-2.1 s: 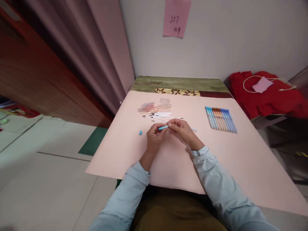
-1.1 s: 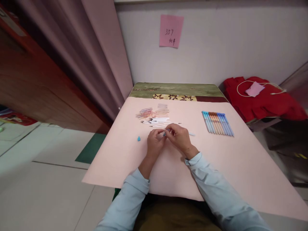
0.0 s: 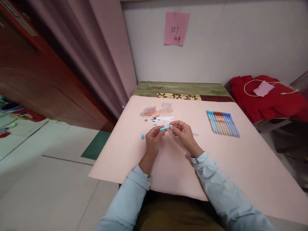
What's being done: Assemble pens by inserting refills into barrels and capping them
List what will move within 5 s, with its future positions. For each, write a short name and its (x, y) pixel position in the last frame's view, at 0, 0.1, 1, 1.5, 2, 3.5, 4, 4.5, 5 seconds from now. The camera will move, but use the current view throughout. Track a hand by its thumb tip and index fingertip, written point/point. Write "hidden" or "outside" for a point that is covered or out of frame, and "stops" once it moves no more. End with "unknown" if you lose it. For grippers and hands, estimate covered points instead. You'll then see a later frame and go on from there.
blue pen upper barrel: (165, 128) (165, 128) (163, 132) (161, 129) (160, 128) (164, 134) (164, 137) stops
left hand: (165, 131)/(163, 127) (166, 131)/(163, 127) (162, 131)/(164, 130) (161, 128)/(161, 128) (160, 126)/(161, 128) (161, 133)/(163, 134) (162, 133)/(163, 136) (162, 134)/(164, 137) (163, 134)/(165, 138)
right hand: (170, 128)/(171, 125) (170, 127)/(170, 125) (163, 136)/(164, 132) (164, 134)/(165, 132) (184, 99)/(182, 100) (174, 141)/(174, 142) (168, 144)/(169, 148) (170, 143)/(171, 147) (168, 140)/(172, 145)

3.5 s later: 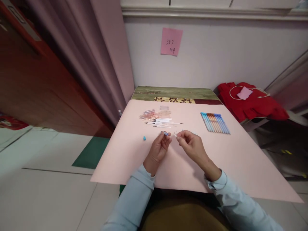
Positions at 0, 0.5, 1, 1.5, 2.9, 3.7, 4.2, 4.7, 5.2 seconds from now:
left hand: (163, 133)/(165, 134) (164, 132)/(165, 135) (165, 133)/(166, 136) (166, 133)/(167, 136) (163, 130)/(164, 132) (162, 131)/(163, 132) (159, 131)/(160, 129) stops
right hand: (177, 138)/(177, 139) (172, 141)/(173, 145) (174, 140)/(174, 144) (171, 137)/(174, 142) (173, 133)/(174, 137) (166, 132)/(172, 136) (178, 132)/(178, 132) (177, 125)/(177, 126) (176, 119)/(177, 119)

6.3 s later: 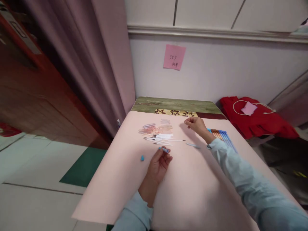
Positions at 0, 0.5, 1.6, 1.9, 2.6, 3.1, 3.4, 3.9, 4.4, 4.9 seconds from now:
blue pen upper barrel: (164, 150) (166, 150) (164, 153) (165, 153) (165, 150) (157, 149) (158, 150) (165, 151) stops
pale blue pen lower barrel: (193, 146) (192, 145) (190, 148) (186, 141) (187, 151) (187, 149) (186, 151) (182, 153) (185, 152) (183, 154)
white pen refill: (175, 141) (175, 141) (175, 141) (175, 141) (175, 150) (172, 149) (172, 150) (173, 150) (173, 147) (173, 152)
left hand: (163, 149)/(164, 149) (163, 149)/(165, 150) (161, 150)/(164, 153) (163, 151)/(165, 153) (164, 149)/(167, 148) (154, 149)/(157, 147) (155, 149)/(158, 148) (164, 149)/(167, 149) (163, 149)/(165, 150) (168, 151)/(169, 150)
right hand: (185, 122)/(185, 124) (197, 147)/(195, 146) (193, 155)/(191, 150) (185, 143)/(185, 141) (186, 153)/(184, 154) (191, 150)/(188, 152) (188, 154)/(186, 156) (181, 156)/(179, 155) (186, 155)/(183, 154) (185, 157)/(181, 155)

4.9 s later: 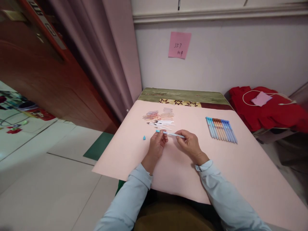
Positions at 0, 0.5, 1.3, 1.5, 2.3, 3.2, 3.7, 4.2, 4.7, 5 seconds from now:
pale blue pen lower barrel: (179, 136) (177, 136) (177, 137) (177, 138) (175, 139) (170, 137) stops
right hand: (179, 138)/(175, 136) (176, 138)/(176, 137) (175, 139)/(176, 139) (175, 138)/(176, 139) (173, 139)/(174, 139) (172, 138)/(172, 139) (173, 137)/(173, 148) (172, 138)/(173, 141) (171, 140)/(174, 140) (173, 138)/(174, 144)

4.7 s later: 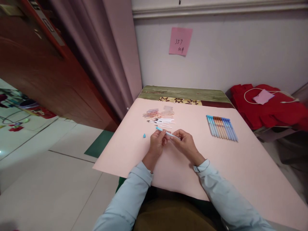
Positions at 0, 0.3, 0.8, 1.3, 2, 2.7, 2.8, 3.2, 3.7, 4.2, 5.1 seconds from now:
blue pen upper barrel: (161, 130) (162, 130) (163, 130) (166, 126) (180, 117) (172, 119) (171, 119) (172, 120) (173, 121) (198, 112) (206, 117)
pale blue pen lower barrel: (172, 135) (170, 135) (172, 135) (174, 133) (186, 123) (179, 123) (178, 123) (178, 124) (178, 126) (201, 118) (207, 121)
small blue pen cap: (144, 135) (144, 135) (144, 135) (143, 136) (169, 115) (168, 115) (167, 115) (169, 116) (171, 117) (197, 107) (205, 114)
left hand: (166, 130)/(167, 133) (167, 131)/(168, 134) (169, 132)/(170, 134) (146, 136)/(147, 137) (172, 115)/(168, 114) (168, 115)/(168, 114) (168, 116)/(167, 114) (169, 117)/(169, 114) (170, 117)/(170, 115) (172, 117)/(170, 115) (173, 118)/(171, 117)
right hand: (171, 137)/(174, 138) (173, 135)/(174, 142) (173, 137)/(172, 137) (176, 134)/(175, 134) (186, 126)/(186, 126) (182, 127)/(180, 126) (182, 128)/(180, 126) (181, 128)/(179, 127) (180, 129)/(180, 130) (203, 121)/(202, 122) (209, 124)/(208, 126)

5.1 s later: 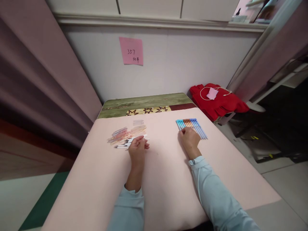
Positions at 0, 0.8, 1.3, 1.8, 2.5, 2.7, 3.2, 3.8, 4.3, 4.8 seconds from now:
pale blue pen lower barrel: (180, 130) hidden hidden (179, 136) (179, 136) (179, 136) (179, 136) (179, 136) (179, 136) hidden
white pen refill: hidden hidden hidden hidden hidden hidden (143, 137) (140, 125) (118, 134) (117, 135)
left hand: (145, 139)/(143, 137) (149, 141)/(149, 140) (142, 140)/(144, 141) (105, 147)/(104, 143) (104, 142)/(107, 141) (101, 142)/(104, 140) (134, 135)/(135, 133) (128, 132)/(123, 130) (117, 131)/(121, 131) (115, 131)/(120, 132)
right hand: (182, 131)/(182, 133) (184, 131)/(184, 133) (173, 133)/(176, 136) (166, 137)/(168, 139) (147, 139)/(149, 139) (147, 144)/(149, 142) (148, 138)/(151, 140) (146, 127)/(149, 130) (144, 124)/(145, 126) (138, 127)/(137, 123)

